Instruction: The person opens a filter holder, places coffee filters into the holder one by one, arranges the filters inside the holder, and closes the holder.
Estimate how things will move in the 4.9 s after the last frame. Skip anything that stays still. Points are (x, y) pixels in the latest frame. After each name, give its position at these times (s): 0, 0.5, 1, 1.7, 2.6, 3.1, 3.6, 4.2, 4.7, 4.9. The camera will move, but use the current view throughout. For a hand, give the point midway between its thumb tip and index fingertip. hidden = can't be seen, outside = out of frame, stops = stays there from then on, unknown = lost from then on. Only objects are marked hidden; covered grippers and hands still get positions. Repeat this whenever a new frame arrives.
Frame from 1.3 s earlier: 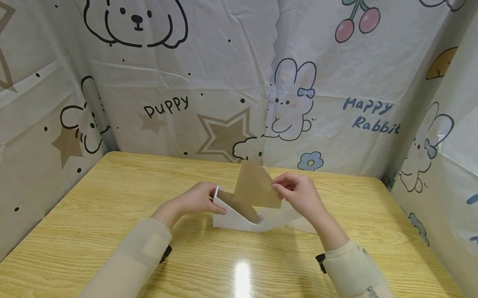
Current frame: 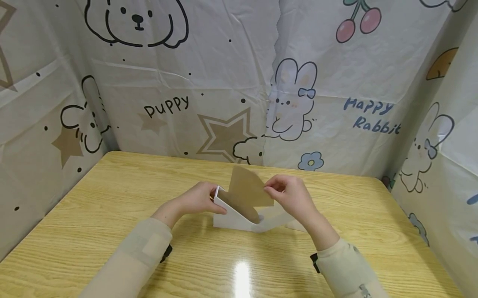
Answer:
brown paper coffee filter: (246, 190) (243, 195) (241, 199) (239, 201) (237, 205) (237, 205) (238, 205) hidden hidden hidden
brown paper coffee filter: (297, 225) (297, 225) (297, 225) (297, 225) (297, 225) (297, 225) (297, 225) (297, 225) (304, 224) (306, 224)
right hand: (259, 188) (253, 193) (249, 197) (247, 202) (244, 208) (243, 208) (247, 199) (306, 175) unknown

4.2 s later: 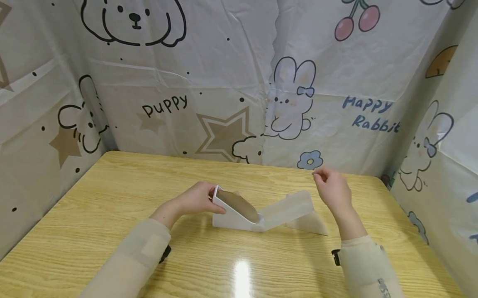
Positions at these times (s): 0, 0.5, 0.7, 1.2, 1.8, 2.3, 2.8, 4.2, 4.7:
brown paper coffee filter: (308, 222) (306, 223) (305, 223) (307, 222) (308, 200) (305, 191) (309, 180) (291, 170) (276, 175)

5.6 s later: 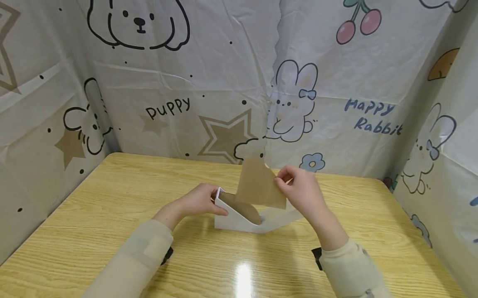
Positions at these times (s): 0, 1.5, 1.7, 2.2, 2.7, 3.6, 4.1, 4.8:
brown paper coffee filter: (259, 185) (242, 199) (240, 201) (238, 203) (238, 205) (238, 207) (238, 207) hidden
right hand: (271, 180) (252, 196) (250, 198) (248, 201) (246, 204) (244, 208) (245, 208) (286, 200)

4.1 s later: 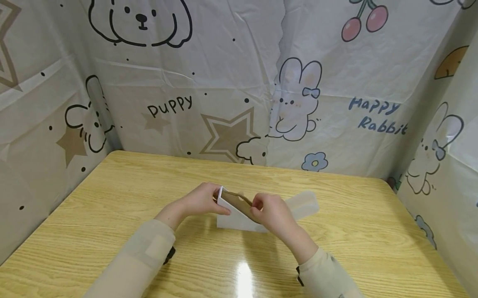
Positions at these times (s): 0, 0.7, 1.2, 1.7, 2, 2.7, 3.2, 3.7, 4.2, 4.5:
right hand: (247, 207) (289, 200) (281, 194) (262, 194) (256, 195) (250, 199) (248, 199) (246, 199) (245, 199) (242, 200)

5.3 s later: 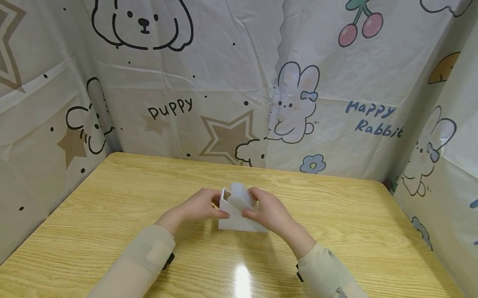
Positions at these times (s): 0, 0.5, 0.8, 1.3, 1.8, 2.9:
left hand: (227, 209) (227, 208) (227, 209) (227, 209) (227, 209) (236, 201)

